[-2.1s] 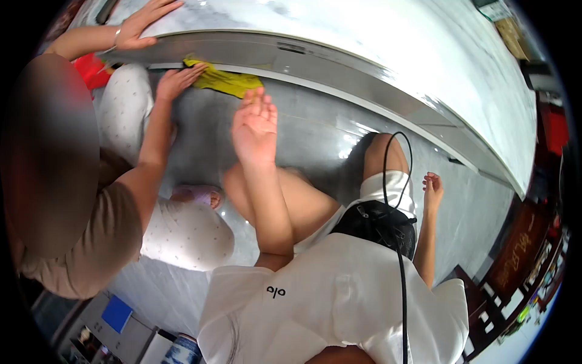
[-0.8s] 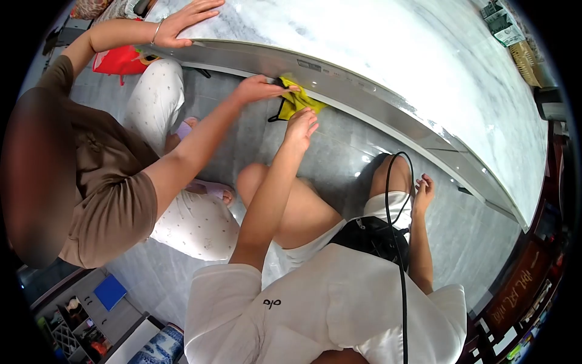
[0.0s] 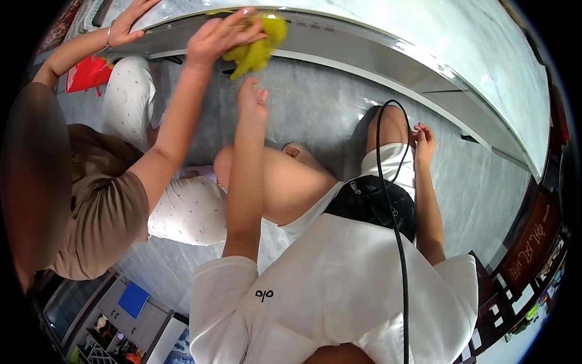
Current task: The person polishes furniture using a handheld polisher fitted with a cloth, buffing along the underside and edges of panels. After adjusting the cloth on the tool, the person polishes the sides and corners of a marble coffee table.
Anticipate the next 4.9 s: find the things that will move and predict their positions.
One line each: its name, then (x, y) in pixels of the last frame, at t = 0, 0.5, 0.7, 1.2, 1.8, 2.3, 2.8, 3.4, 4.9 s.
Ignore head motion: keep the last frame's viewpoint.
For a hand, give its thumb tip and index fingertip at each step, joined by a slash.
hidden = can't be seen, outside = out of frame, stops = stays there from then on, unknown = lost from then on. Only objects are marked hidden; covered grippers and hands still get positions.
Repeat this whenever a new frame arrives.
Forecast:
yellow and dark gray cleaning cloth: (256, 45) (352, 56) (369, 74) (381, 77) (357, 64) (325, 69) (284, 67) (318, 71) (442, 124)
left hand: (255, 78)/(251, 79) (300, 87)/(303, 82) (344, 89)/(343, 73) (357, 78)/(335, 61) (348, 61)/(352, 60) (316, 85)/(312, 73) (315, 74)/(323, 66) (292, 67)/(299, 58) (301, 65)/(307, 62)
right hand: (420, 129)/(419, 125) (422, 129)/(420, 124) (423, 131)/(421, 125) (424, 118)/(420, 109) (351, 84)/(338, 75) (324, 78)/(313, 63) (314, 79)/(305, 64) (319, 76)/(311, 63) (445, 131)/(444, 125)

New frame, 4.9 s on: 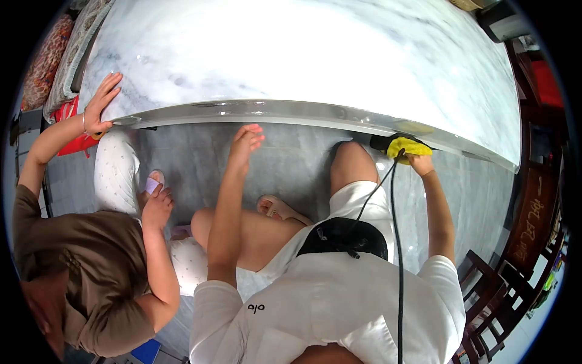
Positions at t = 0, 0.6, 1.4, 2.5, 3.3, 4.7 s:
yellow and dark gray cleaning cloth: (403, 147) (434, 158) (448, 170) (409, 149) (334, 132) (360, 150)
left hand: (252, 132)/(257, 127) (252, 133)/(256, 126) (260, 134)/(265, 129) (263, 139)/(270, 131) (271, 132)/(273, 124) (314, 165)/(327, 149)
right hand: (407, 153)/(405, 147) (438, 163)/(438, 157) (455, 171)/(462, 161) (404, 141)/(409, 148) (326, 140)/(335, 144) (375, 155)/(380, 134)

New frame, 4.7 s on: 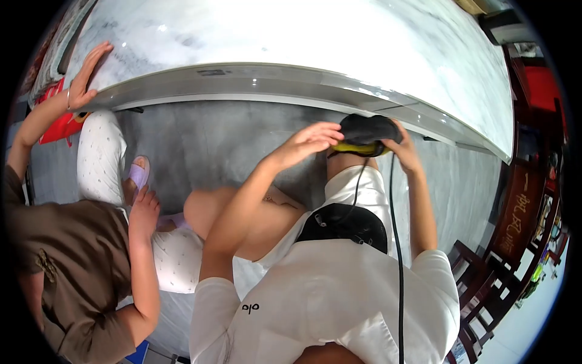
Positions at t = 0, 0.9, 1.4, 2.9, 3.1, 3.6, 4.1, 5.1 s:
yellow and dark gray cleaning cloth: (366, 134) (393, 152) (444, 148) (462, 155) (460, 153) (439, 143) (351, 116) (243, 104)
left hand: (327, 143)/(339, 128) (389, 140)/(391, 130) (455, 155)/(463, 145) (429, 149)/(436, 150) (354, 150)/(362, 150) (324, 131)/(331, 133) (278, 92)/outside (125, 155)/(120, 142)
right hand: (382, 139)/(386, 119) (428, 177)/(434, 137) (412, 173)/(419, 115) (457, 153)/(465, 157) (456, 147)/(460, 153) (432, 141)/(438, 145) (350, 127)/(360, 113) (253, 114)/(255, 97)

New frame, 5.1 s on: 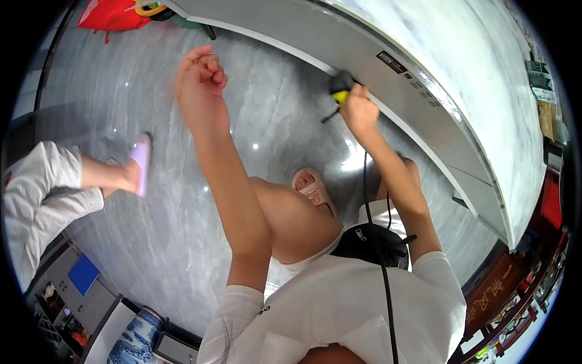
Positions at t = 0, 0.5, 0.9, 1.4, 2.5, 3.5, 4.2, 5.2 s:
yellow and dark gray cleaning cloth: (341, 87) (403, 139) (310, 74) (285, 52) (295, 82) (331, 82) (268, 98) (223, 38)
left hand: (209, 68)/(209, 48) (210, 72)/(212, 54) (178, 83)/(175, 68) (162, 87)/(160, 74) (300, 111)/(271, 93) (379, 152)/(370, 146) (325, 83)/(324, 73) (278, 61)/(273, 51)
right hand: (346, 103)/(357, 88) (405, 146)/(416, 136) (317, 87)/(323, 71) (295, 57)/(282, 45) (310, 99)/(319, 64) (329, 97)/(319, 75) (281, 116)/(252, 102) (225, 43)/(215, 36)

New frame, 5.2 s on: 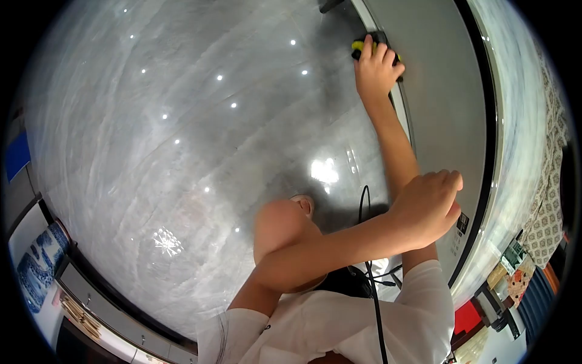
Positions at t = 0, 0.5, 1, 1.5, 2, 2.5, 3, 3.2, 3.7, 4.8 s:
yellow and dark gray cleaning cloth: (374, 49) (332, 21) (377, 19) outside (380, 3) (396, 81) (421, 44) (420, 149) (432, 89) (391, 32)
left hand: (449, 203)/(452, 190) (438, 183)/(442, 167) (451, 182)/(452, 168) (438, 222)/(433, 217) (428, 262)/(417, 256) (384, 248)/(358, 262) (402, 259)/(376, 265) (396, 262)/(372, 266) (428, 274)/(404, 275) (405, 272)/(389, 278)
right hand: (368, 54)/(370, 39) (335, 38)/(317, 12) (368, 22)/(365, 18) outside (387, 8)/(375, 0) (406, 84)/(395, 76) (432, 52)/(416, 35) (425, 159)/(418, 139) (433, 95)/(416, 78) (400, 33)/(385, 22)

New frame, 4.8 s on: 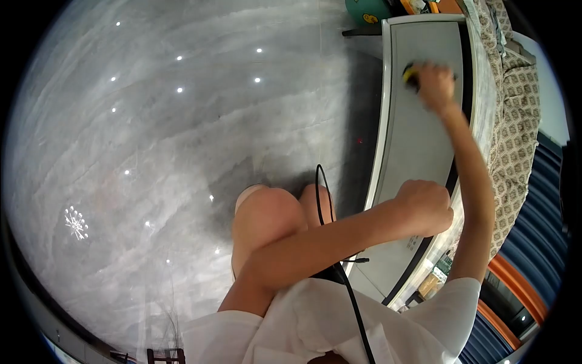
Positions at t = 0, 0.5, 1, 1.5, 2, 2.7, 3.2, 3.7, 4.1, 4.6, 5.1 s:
yellow and dark gray cleaning cloth: (420, 76) (413, 28) (384, 107) (378, 23) (383, 75) (353, 248) (339, 304) (461, 350) hidden hidden (550, 268)
left hand: (440, 210)/(424, 221) (443, 210)/(430, 220) (438, 202)/(420, 213) (442, 181)/(428, 195) (451, 169)/(439, 174) (438, 235)/(436, 239) (431, 249)/(429, 253) outside/(484, 333) unknown
right hand: (426, 80)/(419, 69) (415, 34)/(414, 25) (391, 112)/(379, 103) (382, 26)/(373, 15) (378, 79)/(377, 68) (349, 253)/(354, 245) (337, 306)/(342, 302) (461, 353)/(466, 338) unknown

